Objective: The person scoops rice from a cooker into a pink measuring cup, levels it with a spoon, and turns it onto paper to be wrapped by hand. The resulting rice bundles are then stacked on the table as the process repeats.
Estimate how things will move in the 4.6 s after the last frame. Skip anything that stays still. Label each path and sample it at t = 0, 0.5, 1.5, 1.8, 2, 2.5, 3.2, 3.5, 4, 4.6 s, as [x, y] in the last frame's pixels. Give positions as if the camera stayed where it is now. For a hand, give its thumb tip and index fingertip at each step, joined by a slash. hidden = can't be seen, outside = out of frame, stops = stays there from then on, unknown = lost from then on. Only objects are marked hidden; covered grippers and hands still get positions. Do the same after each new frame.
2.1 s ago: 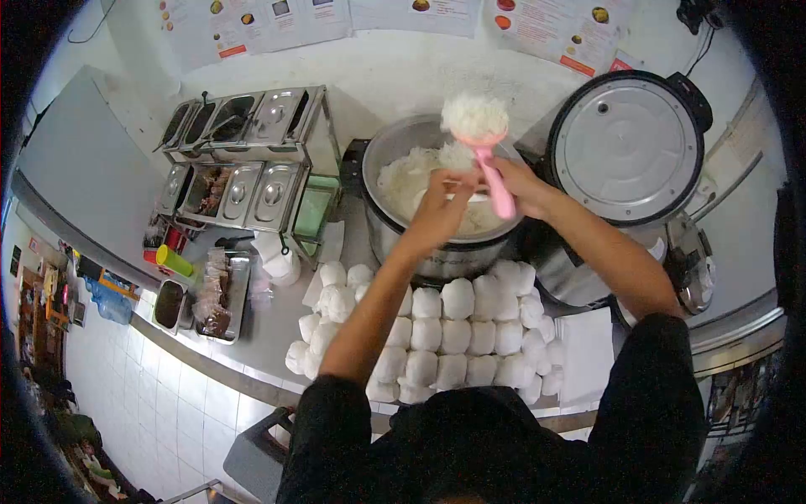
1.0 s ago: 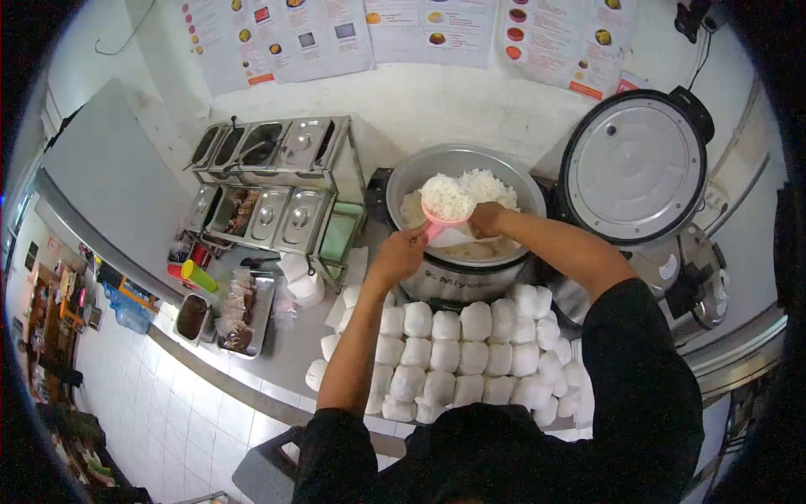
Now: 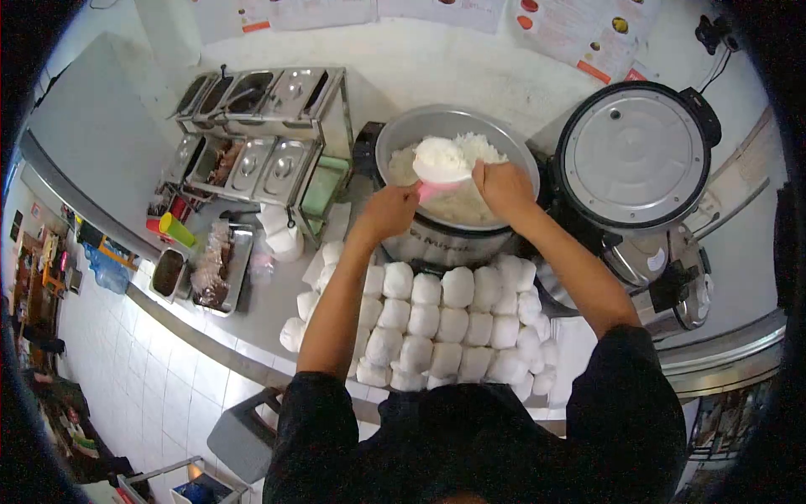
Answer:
pink measuring cup: [437, 178] [432, 167] [543, 355] [596, 362] [587, 366] [620, 361] stops
white rice spoon: [442, 166] [460, 182] [496, 178] [496, 178] hidden hidden hidden hidden hidden hidden
white paper rice wrapper: [573, 353] [573, 353] [573, 353] [573, 353] [573, 353] [573, 353] [577, 370] [581, 366] [574, 353] [585, 365]
left hand: [417, 196]/[419, 187] [416, 193]/[420, 177] [551, 402]/[535, 372] [567, 411]/[573, 397] [564, 413]/[571, 401] [576, 409]/[579, 398] [566, 409]/[566, 399] [576, 394]/[576, 391] [593, 389]/[604, 376] [593, 378]/[603, 370]
right hand: [475, 164]/[489, 183] [492, 184]/[503, 201] [552, 379]/[543, 372] [611, 382]/[620, 366] [606, 383]/[611, 367] [591, 410]/[593, 401] [597, 409]/[597, 406] [606, 399]/[606, 397] [597, 345]/[600, 336] [612, 364]/[612, 358]

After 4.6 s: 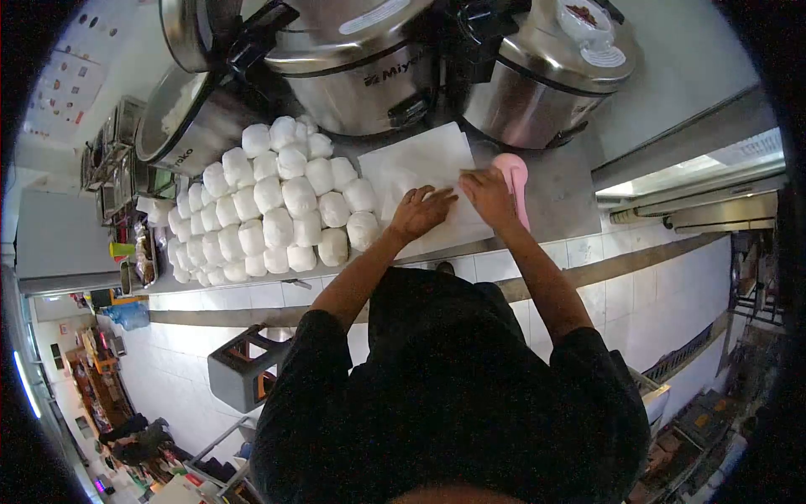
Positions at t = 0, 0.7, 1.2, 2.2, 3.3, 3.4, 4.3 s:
pink measuring cup: [511, 173] [511, 173] [511, 173] [511, 173] [461, 153] [321, 150] [178, 134]
white paper rice wrapper: [441, 198] [438, 205] [438, 212] [244, 243] [171, 218] [167, 222] hidden
left hand: [444, 213]/[454, 198] [405, 214]/[415, 199] [416, 230]/[417, 207] [237, 257]/[205, 220] [176, 207]/[164, 207] [174, 208]/[161, 208] [169, 166]/[140, 167]
right hand: [465, 186]/[464, 178] [465, 211]/[469, 198] [457, 214]/[458, 213] [247, 212]/[261, 189] [467, 176]/[490, 166] [326, 161]/[352, 136] [180, 127]/[184, 122]

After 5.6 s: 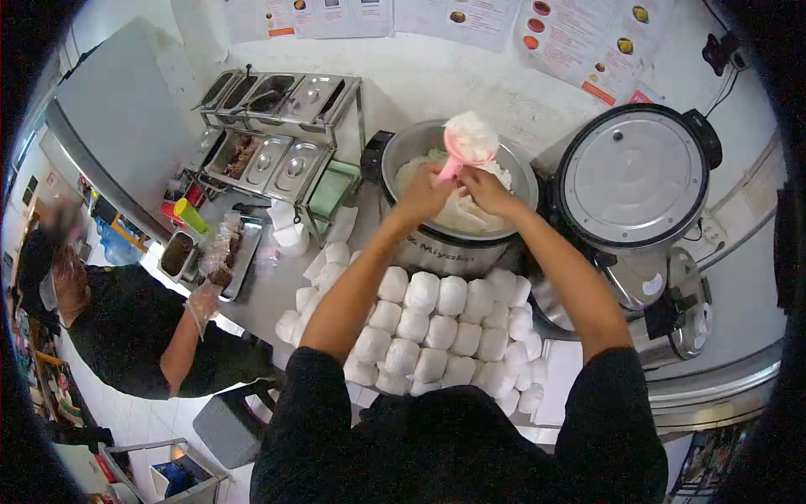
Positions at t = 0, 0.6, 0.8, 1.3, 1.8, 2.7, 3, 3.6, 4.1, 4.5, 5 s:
pink measuring cup: [466, 149] [445, 198] [450, 199] [454, 204] [450, 195] [465, 248] [565, 368] [574, 390] [615, 385] stops
white rice spoon: hidden [477, 205] [489, 165] [458, 186] [459, 170] hidden hidden hidden hidden hidden hidden
left hand: [447, 181]/[443, 179] [419, 227]/[422, 212] [422, 227]/[424, 209] [432, 218]/[433, 209] [418, 224]/[422, 215] [448, 305]/[443, 269] [548, 418]/[543, 396] [555, 430]/[555, 418] [564, 428]/[564, 416] [567, 423]/[564, 415] [575, 415]/[568, 412]
right hand: [455, 176]/[453, 179] [494, 208]/[497, 211] [517, 168]/[530, 175] [494, 191]/[504, 205] [498, 176]/[509, 184] [504, 241]/[517, 223] [556, 392]/[546, 392] [587, 403]/[588, 388] [595, 421]/[601, 408] [586, 416]/[584, 412] [588, 416]/[586, 414]

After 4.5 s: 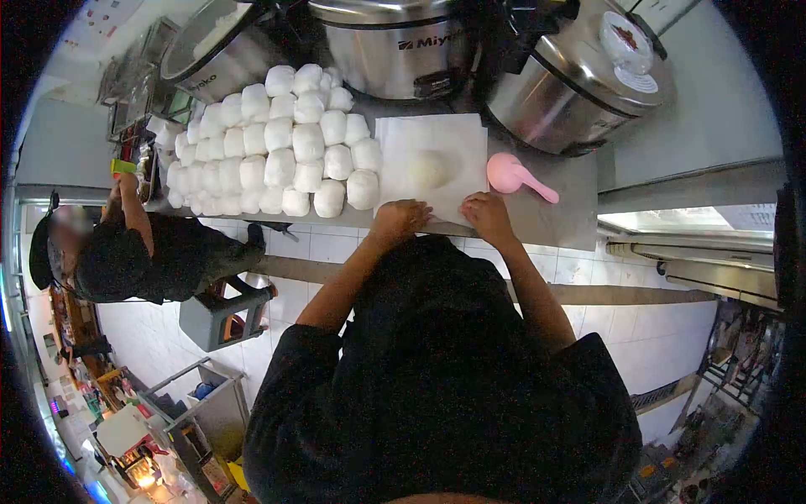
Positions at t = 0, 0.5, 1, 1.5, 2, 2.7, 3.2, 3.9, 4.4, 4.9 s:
white paper rice wrapper: [431, 169] [430, 173] [433, 180] [435, 170] [437, 171] [441, 188] [443, 166] [452, 167] [442, 207] [263, 132]
left hand: [428, 222]/[425, 211] [427, 207]/[424, 205] [399, 208]/[397, 205] [424, 198]/[437, 179] [428, 192]/[437, 170] [410, 191]/[415, 182] [412, 174]/[417, 154] [448, 181]/[439, 155] [442, 237]/[409, 186] [252, 130]/[234, 132]
right hand: [461, 212]/[462, 208] [459, 211]/[459, 210] [462, 222]/[466, 223] [460, 150]/[463, 141] [439, 157]/[444, 147] [464, 203]/[459, 193] [456, 191]/[456, 184] [454, 178]/[457, 167] [445, 192]/[460, 160] [541, 175]/[557, 171]

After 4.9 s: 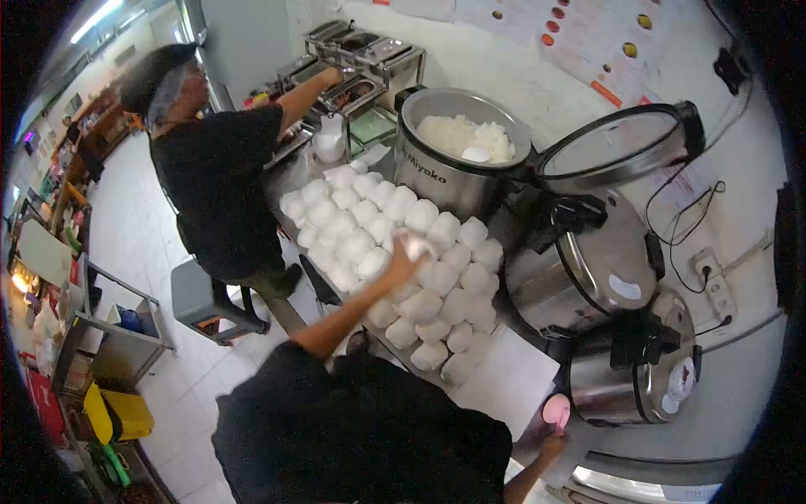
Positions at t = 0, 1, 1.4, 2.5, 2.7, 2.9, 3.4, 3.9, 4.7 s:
pink measuring cup: [557, 412] [464, 105] [458, 138] [485, 94] [457, 92] [434, 113] [436, 114] [439, 119] [442, 121]
white rice spoon: [476, 155] [476, 155] [476, 155] [476, 155] [477, 154] [478, 152] [480, 149] [470, 138] [449, 118]
left hand: [428, 253]/[408, 234] [402, 150]/[385, 128] [429, 158]/[398, 135] [466, 104]/[470, 111] [433, 99]/[439, 98] [409, 117]/[418, 117] [413, 126]/[420, 121] [415, 129]/[422, 122] [418, 125]/[424, 125]
right hand: [566, 426]/[576, 428] [482, 113]/[490, 116] [457, 141]/[465, 143] [466, 108]/[458, 113] [454, 144]/[459, 150] [452, 158]/[467, 162] [459, 169]/[467, 174] [485, 150]/[488, 146] [464, 125]/[472, 143]

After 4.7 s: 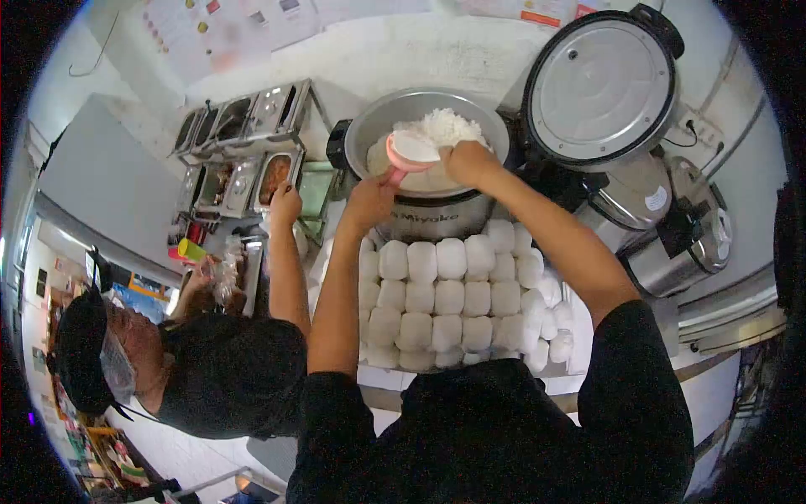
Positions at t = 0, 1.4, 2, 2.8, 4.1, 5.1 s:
pink measuring cup: [408, 155] [413, 156] [462, 304] [616, 314] [647, 315] [647, 315]
white rice spoon: [418, 149] [418, 151] [479, 140] [479, 140] [479, 140] hidden
white paper rice wrapper: [577, 330] [577, 330] [577, 330] [577, 330] [610, 329] [600, 336]
left hand: [394, 180]/[394, 173] [400, 181]/[398, 176] [467, 346]/[449, 319] [700, 417]/[731, 397] [587, 361]/[595, 340] [586, 326]/[581, 327]
right hand: [445, 149]/[458, 159] [448, 144]/[461, 152] [479, 334]/[472, 312] [638, 328]/[639, 313] [625, 340]/[624, 342] [617, 335]/[622, 328]

